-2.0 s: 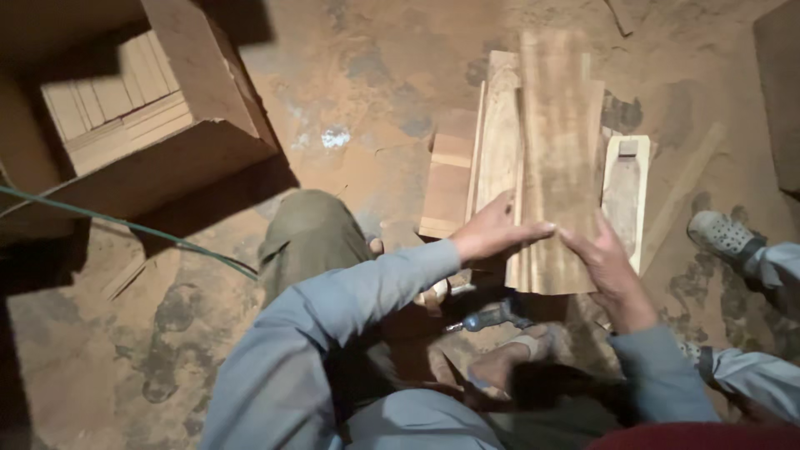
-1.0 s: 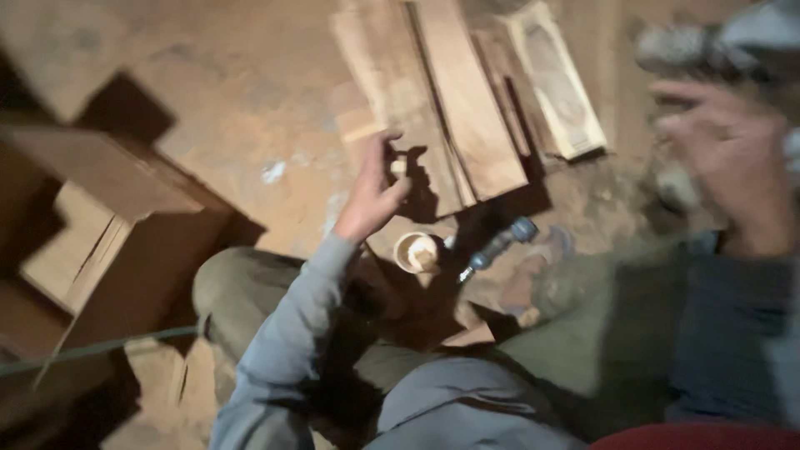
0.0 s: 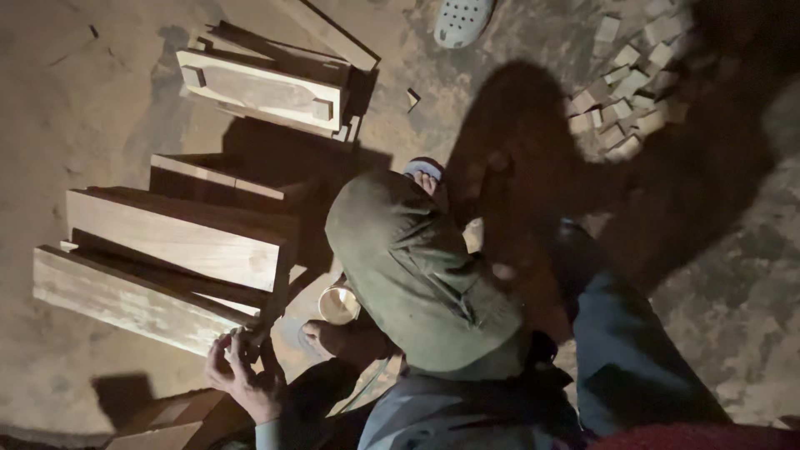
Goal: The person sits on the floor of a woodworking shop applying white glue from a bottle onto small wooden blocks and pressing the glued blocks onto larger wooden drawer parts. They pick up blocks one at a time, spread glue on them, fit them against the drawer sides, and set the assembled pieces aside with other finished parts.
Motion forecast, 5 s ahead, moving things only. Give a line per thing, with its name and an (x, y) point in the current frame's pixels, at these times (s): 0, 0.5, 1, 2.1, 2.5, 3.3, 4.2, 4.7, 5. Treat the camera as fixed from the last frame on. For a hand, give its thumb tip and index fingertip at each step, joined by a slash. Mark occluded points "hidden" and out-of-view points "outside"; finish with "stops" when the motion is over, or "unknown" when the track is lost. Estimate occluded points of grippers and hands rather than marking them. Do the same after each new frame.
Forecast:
small pale wooden spacer block: (245, 340) (204, 344) stops
small square wooden block: hidden hidden hidden (291, 323) (282, 341) (270, 370) (152, 425) (150, 404) (152, 397)
small square wooden block: hidden hidden (499, 157) (272, 347) (291, 328) (280, 360) (130, 418) (130, 399) (133, 393)
left hand: (266, 344)/(236, 331) (209, 351)/(175, 344) (233, 367)/(236, 393) (289, 326)/(283, 299) (283, 334)/(275, 301) (261, 382)/(254, 338) (156, 449)/(127, 399) (154, 422)/(133, 384) (158, 417)/(135, 377)
right hand: (499, 161)/(503, 157) (493, 166)/(500, 156) (483, 157)/(498, 136) (289, 353)/(254, 342) (299, 347)/(266, 342) (292, 368)/(256, 354) (376, 300)/(361, 293) (366, 284)/(352, 274) (363, 283)/(350, 273)

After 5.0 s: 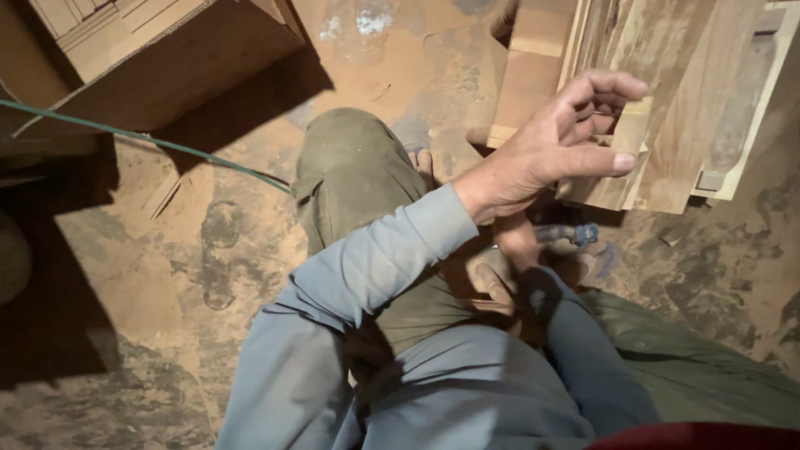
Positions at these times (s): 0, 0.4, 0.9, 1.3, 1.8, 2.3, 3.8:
small square wooden block: (628, 141) (619, 140) (578, 143) (563, 177) (580, 223) (579, 223) (595, 226)
small square wooden block: (636, 112) (629, 110) (617, 116) (621, 162) (637, 212) (634, 210) (630, 193)
flat wooden glue spreader: hidden hidden (489, 213) (554, 232) (633, 268) (630, 273) (647, 273)
left hand: (622, 167)/(636, 99) (616, 166)/(629, 95) (572, 167)/(610, 74) (552, 206)/(614, 113) (563, 251)/(635, 165) (564, 253)/(633, 156) (577, 254)/(627, 153)
right hand: (490, 214)/(497, 197) (492, 205)/(498, 188) (489, 220)/(497, 218) (566, 260)/(568, 239) (640, 297)/(662, 279) (624, 308)/(647, 293) (649, 331)/(666, 308)

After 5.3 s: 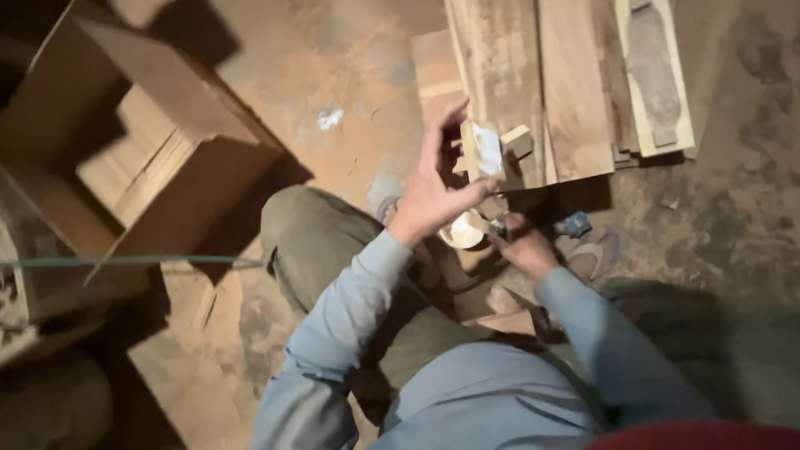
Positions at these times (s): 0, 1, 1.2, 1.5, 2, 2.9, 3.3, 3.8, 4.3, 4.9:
small pale wooden spacer block: (518, 143) (518, 143) (518, 143) (518, 143) (529, 221) stops
small square wooden block: (488, 166) (583, 149) (574, 150) (580, 147) (580, 147) (580, 147) (580, 147) (580, 145) (605, 135) (540, 178)
small square wooden block: (481, 136) (591, 127) (581, 127) (585, 122) stops
left hand: (491, 189)/(462, 105) (479, 146)/(459, 126) (477, 176)/(469, 169) (487, 191)/(478, 185) (503, 224)/(486, 162) (514, 225)/(507, 162) (512, 226)/(508, 161) (514, 225)/(508, 161) (518, 226)/(511, 161) (518, 225)/(510, 155)
right hand: (497, 231)/(499, 230) (575, 170)/(585, 106) (567, 173)/(577, 103) (521, 191)/(522, 145) (534, 227)/(542, 209) (592, 166)/(606, 137) (554, 166)/(602, 133) (560, 161)/(606, 130) (593, 152)/(633, 129) (535, 178)/(546, 168)

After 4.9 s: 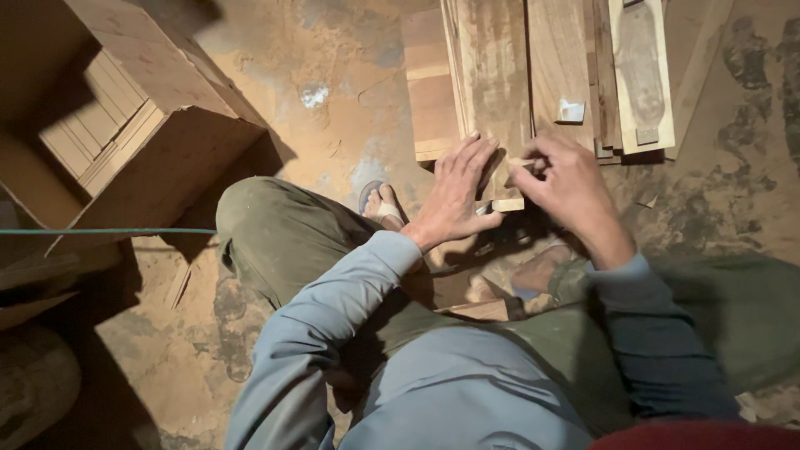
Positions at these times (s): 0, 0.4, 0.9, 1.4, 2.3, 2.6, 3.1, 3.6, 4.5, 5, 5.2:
small pale wooden spacer block: (508, 204) (508, 204) (508, 205) (507, 205) (510, 203) (509, 203) (509, 204) (511, 201) (513, 202) (515, 201) (501, 185)
small square wooden block: (521, 167) (507, 176) (507, 177) (498, 183) (513, 184) (524, 176) (533, 173) (538, 172) (542, 171) hidden hidden
blue pneumatic nail gun with green hose: (565, 215) (565, 215) (565, 215) (565, 215) (612, 212) (538, 214) (409, 211) (439, 192) (437, 209) (596, 227) (568, 223)
left hand: (498, 215)/(493, 143) (498, 214)/(499, 155) (498, 214)/(500, 158) (496, 220)/(498, 164) (506, 218)/(506, 162) (510, 217)/(512, 160) (516, 213)/(513, 155) (518, 213)/(516, 154) (519, 212)/(517, 150) (514, 212)/(527, 184) (503, 212)/(526, 194)
right hand: (517, 168)/(529, 158) (504, 172)/(516, 159) (508, 176)/(515, 158) (580, 214)/(583, 214) (622, 221)/(628, 224) (670, 230)/(678, 213) (578, 217)/(580, 188) (585, 200)/(588, 171) (580, 202)/(579, 165) (630, 205)/(622, 204) (587, 203)/(579, 199)

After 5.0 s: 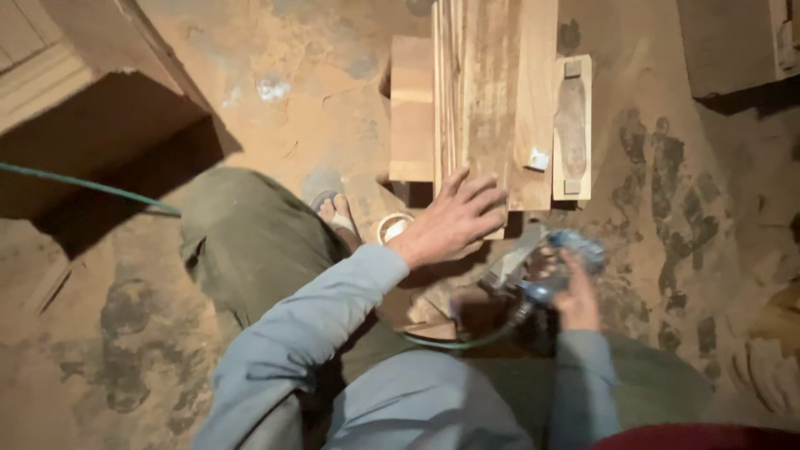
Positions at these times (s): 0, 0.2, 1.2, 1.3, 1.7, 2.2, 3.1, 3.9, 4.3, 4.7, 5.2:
long mottled wooden plank: (489, 106) (489, 106) (489, 106) (489, 106) (531, 125) (608, 155) (497, 121) stops
small pale wooden spacer block: (494, 233) (483, 216) (408, 109) (411, 108) (398, 100) (418, 111) (479, 242) (475, 231) stops
small square wooden block: hidden hidden (470, 197) (470, 197) (551, 202) (692, 29) (505, 14) hidden hidden hidden hidden
small square wooden block: (538, 160) (538, 160) (538, 160) (538, 160) (538, 160) (538, 160) (538, 160) (549, 173) (520, 202) (492, 205) (485, 211)
blue pneumatic nail gun with green hose: (552, 262) (520, 256) (477, 269) stops
left hand: (481, 241)/(499, 218) (472, 240)/(496, 227) (422, 116)/(408, 87) (421, 115)/(408, 90) (406, 109)/(390, 85) (426, 126)/(408, 93) (471, 252)/(486, 222) (466, 239)/(476, 202) (470, 238)/(481, 182) (475, 239)/(482, 177) (472, 241)/(483, 184)
right hand: (560, 244)/(552, 242) (524, 238)/(515, 233) (511, 230)/(488, 229) (496, 219)/(468, 221) (557, 205)/(576, 195) (717, 12)/outside (565, 71)/(571, 62) (539, 190)/(551, 164) (522, 213)/(541, 194) (491, 217)/(517, 198) (477, 205)/(500, 197)

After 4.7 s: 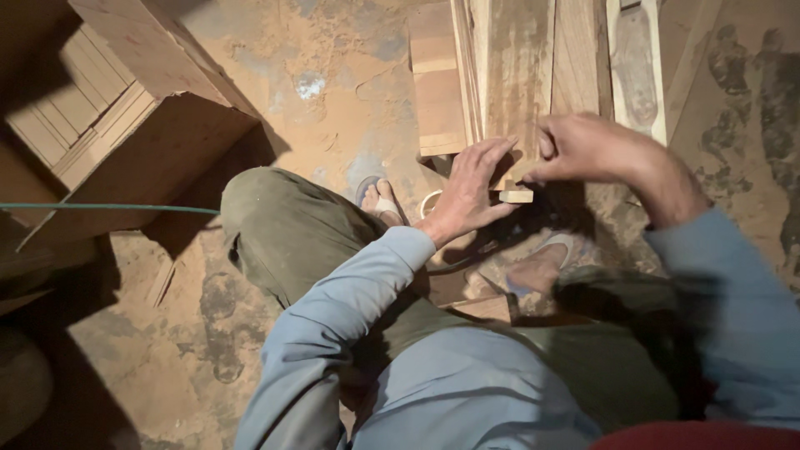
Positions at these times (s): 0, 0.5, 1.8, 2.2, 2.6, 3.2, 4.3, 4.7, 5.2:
blue pneumatic nail gun with green hose: (520, 239) (520, 239) (520, 239) (569, 198) (606, 207) (472, 185) (458, 193) (615, 216) (568, 216)
left hand: (514, 208)/(510, 139) (511, 210)/(514, 146) (506, 210)/(512, 154) (506, 211)/(511, 157) (513, 210)/(518, 151) (523, 203)/(527, 146) (524, 202)/(530, 145) (523, 203)/(528, 144) (529, 215)/(533, 201)
right hand: (529, 181)/(558, 157) (512, 170)/(539, 158) (596, 199)/(599, 204) (528, 217)/(531, 219) (594, 220)/(608, 221) (588, 202)/(584, 172) (583, 197)/(581, 175) (681, 215)/(676, 199) (568, 198)/(556, 197)

